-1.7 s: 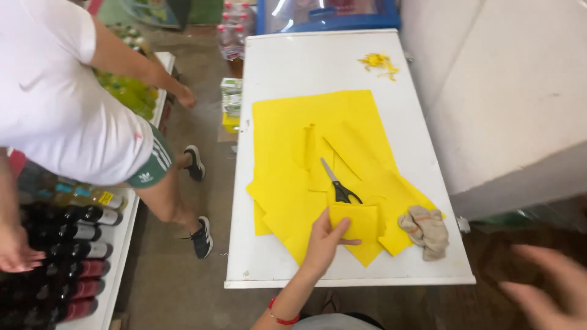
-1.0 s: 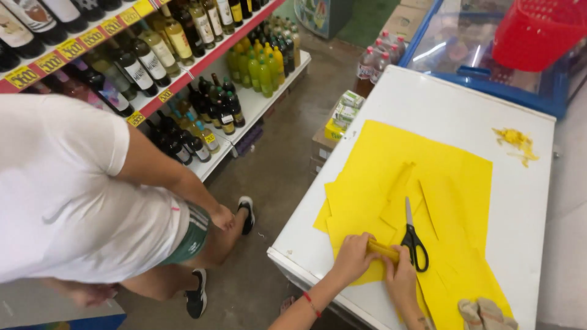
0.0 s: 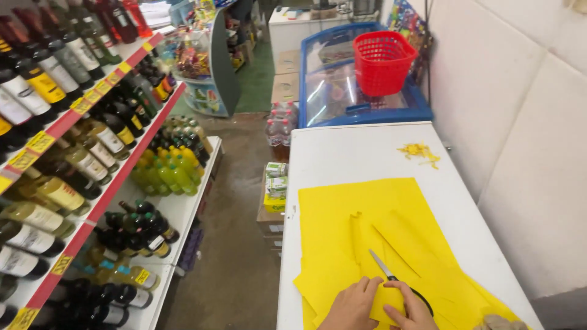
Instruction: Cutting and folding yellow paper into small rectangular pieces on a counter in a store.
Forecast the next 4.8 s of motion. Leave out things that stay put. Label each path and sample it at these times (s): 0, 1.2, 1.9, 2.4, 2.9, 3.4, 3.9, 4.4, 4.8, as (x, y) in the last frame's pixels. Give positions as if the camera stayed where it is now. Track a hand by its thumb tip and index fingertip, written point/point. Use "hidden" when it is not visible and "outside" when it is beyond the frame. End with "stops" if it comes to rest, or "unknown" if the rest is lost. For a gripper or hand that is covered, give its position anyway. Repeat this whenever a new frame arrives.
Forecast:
stack of small yellow paper rectangles: (387, 304) (397, 178) (407, 176) stops
black-handled scissors: (390, 277) (390, 277) (390, 277) (390, 277) (390, 277) (396, 285) (465, 313) outside (500, 321)
crumpled beige rag: (500, 324) (500, 324) (500, 324) (500, 324) (500, 324) (500, 324) (500, 324) (500, 324) outside
narrow L-shaped yellow paper offcut: (417, 266) (417, 266) (417, 266) (417, 266) (417, 266) (417, 266) (417, 266) (417, 266) (434, 287)
left hand: (371, 320)/(378, 287) (388, 180)/(381, 178) (397, 174)/(391, 170) (391, 168)/(389, 163) (364, 245)/(369, 235) outside/(348, 327) (354, 326)/(355, 309) (426, 303)/(419, 291) outside/(432, 303)
right hand: (383, 306)/(384, 285) (416, 172)/(419, 166) (417, 177)/(420, 170) (414, 178)/(414, 171) (496, 237)/(496, 233) (409, 313)/(421, 303) outside outside outside

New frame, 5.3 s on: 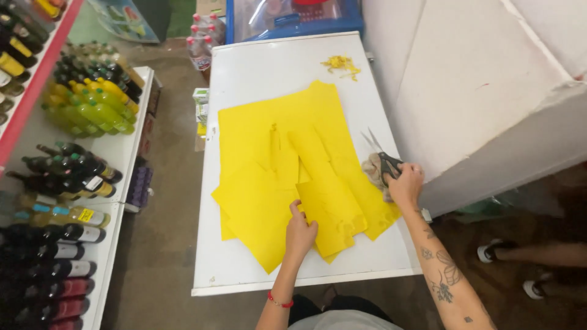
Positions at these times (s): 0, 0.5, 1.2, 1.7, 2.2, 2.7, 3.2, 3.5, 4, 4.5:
black-handled scissors: (384, 159) (354, 183) (432, 157) (379, 164) (369, 140) (396, 159) (417, 197) (404, 199) (356, 197) (277, 218)
crumpled beige rag: (375, 171) (365, 184) (365, 184) (368, 169) (360, 149) (378, 153) stops
narrow L-shaped yellow paper offcut: (328, 194) (322, 193) (393, 143) (303, 161) (289, 168) (312, 194) (334, 181) (345, 189) (332, 187) (332, 187)
large yellow sheet with stepped cut edges: (261, 213) (261, 213) (261, 213) (261, 213) (261, 213) (261, 213) (261, 213) (261, 213) (261, 213) (248, 220)
left hand: (312, 224)/(299, 202) (288, 217)/(281, 197) (322, 228)/(325, 218) (300, 196)/(301, 191) (286, 212)/(288, 209) (283, 180)/(292, 176) (324, 183)/(329, 175) (265, 181)/(264, 164) (222, 230)/(212, 225) (247, 226)/(229, 227)
right hand: (387, 177)/(399, 168) (324, 200)/(333, 208) (394, 161)/(397, 162) (376, 175)/(377, 165) (366, 154)/(365, 148) (364, 184)/(348, 183) (377, 209)/(373, 187) (377, 202)/(380, 189) (351, 215)/(353, 212) (282, 220)/(268, 207)

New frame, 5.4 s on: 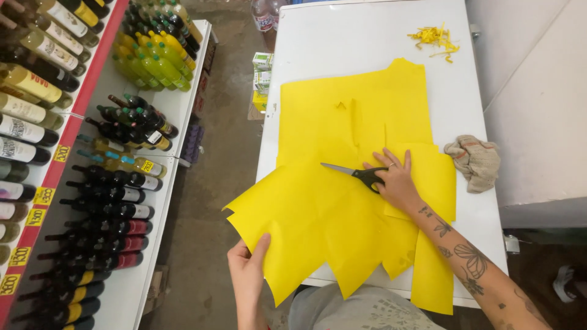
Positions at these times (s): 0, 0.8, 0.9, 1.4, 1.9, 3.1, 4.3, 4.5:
black-handled scissors: (361, 174) (473, 178) (499, 195) (492, 211) (507, 232) (491, 231) (470, 196) (458, 193)
large yellow sheet with stepped cut edges: (321, 220) (343, 151) (346, 172) (361, 185) (377, 181) (377, 173) (405, 163) (403, 162)
large rectangular yellow sheet: (353, 115) (353, 115) (353, 115) (353, 115) (353, 115) (285, 170) (301, 150) (304, 152)
left hand: (267, 235)/(271, 244) (365, 228)/(378, 214) (401, 213)/(416, 197) (398, 243)/(398, 238) (362, 256)/(386, 243) (273, 185)/(262, 171) (256, 196)/(246, 186) (256, 199)/(246, 182)
right hand: (377, 185)/(365, 169) (450, 185)/(447, 173) (470, 199)/(463, 189) (463, 220)/(469, 209) (466, 229)/(471, 228) (452, 223)/(454, 232) (445, 212)/(452, 206) (441, 216)/(443, 217)

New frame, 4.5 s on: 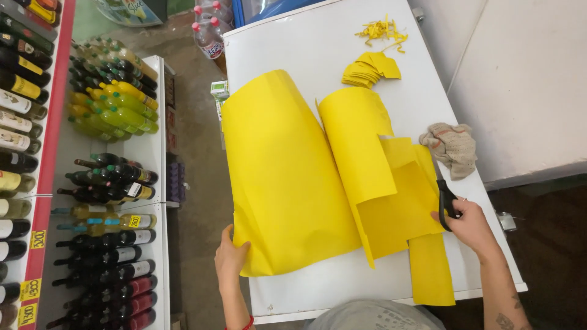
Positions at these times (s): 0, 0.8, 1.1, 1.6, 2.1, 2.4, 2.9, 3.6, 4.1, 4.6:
stack of small yellow paper rectangles: (371, 70) (371, 70) (371, 70) (371, 70) (371, 70) (371, 70) (371, 70) (362, 66) (360, 70) (350, 74)
black-handled scissors: (443, 189) (414, 191) (418, 191) (426, 190) (436, 188) (346, 201) stops
large yellow sheet with stepped cut edges: (381, 174) (343, 141) (236, 173) stops
large rectangular yellow sheet: (284, 174) (269, 232) (394, 219) (384, 192) (337, 205) (345, 197) (342, 173) stops
left hand: (245, 244)/(231, 227) (199, 271)/(82, 216) (343, 254)/(316, 177) (277, 245)/(271, 221) (277, 271)/(266, 238) (277, 274)/(269, 245) (341, 229)/(324, 210) (359, 82)/(337, 69) (357, 87)/(343, 72) (362, 88)/(341, 71)
right hand: (432, 214)/(435, 213) (415, 219)/(420, 220) (425, 217)/(430, 217) (434, 206)/(437, 204) (422, 207)/(429, 213) (362, 213)/(363, 203) (359, 192)/(364, 191) (364, 54)/(387, 55) (344, 73)/(368, 62) (346, 92)/(358, 71)

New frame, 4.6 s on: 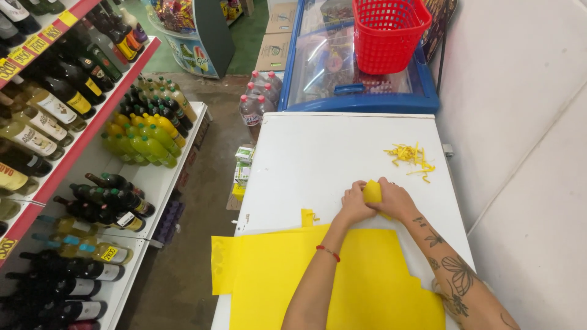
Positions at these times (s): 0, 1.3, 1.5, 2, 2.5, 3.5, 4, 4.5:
stack of small yellow paper rectangles: (372, 192) (378, 201) (375, 194) (377, 193) (377, 196) (379, 201) (378, 200) (380, 232)
left hand: (382, 209)/(364, 185) (375, 200)/(366, 196) (366, 199)/(365, 189) (365, 203)/(358, 179) (366, 209)/(358, 182) (376, 197)/(369, 199) (371, 207)/(368, 197) (371, 236)/(367, 222)
right hand: (364, 206)/(381, 189) (384, 206)/(386, 194) (379, 199)/(385, 190) (378, 201)/(386, 181) (382, 207)/(384, 189) (380, 206)/(385, 193) (379, 207)/(382, 196) (379, 233)/(381, 203)

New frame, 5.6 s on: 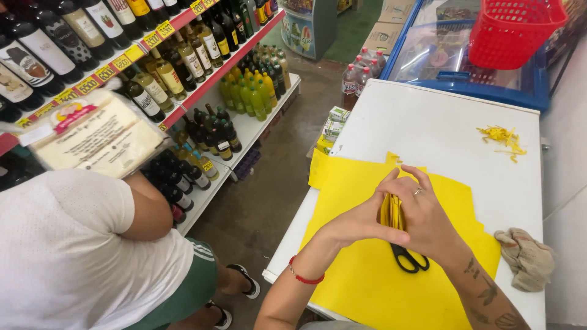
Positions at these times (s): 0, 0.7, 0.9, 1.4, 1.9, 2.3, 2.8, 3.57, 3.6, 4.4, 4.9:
stack of small yellow paper rectangles: (393, 213) (411, 220) (417, 220) (413, 219) (406, 205) (415, 187) (409, 184) (423, 169) (427, 166) (440, 154) (440, 152)
left hand: (408, 242)/(398, 167) (427, 247)/(434, 199) (431, 246)/(431, 200) (434, 245)/(441, 196) (413, 224)/(430, 212) (408, 185)/(423, 179) (398, 183)/(397, 180) (417, 170)/(414, 167) (420, 166)/(417, 162) (426, 157)/(427, 155) (432, 149)/(428, 136)
right hand: (374, 216)/(382, 191) (383, 231)/(401, 204) (390, 224)/(406, 206) (387, 225)/(401, 200) (392, 233)/(399, 182) (418, 179)/(410, 175) (421, 187)/(418, 180) (435, 171)/(435, 166) (438, 169)/(439, 163) (445, 160)/(445, 157) (448, 153)/(455, 156)

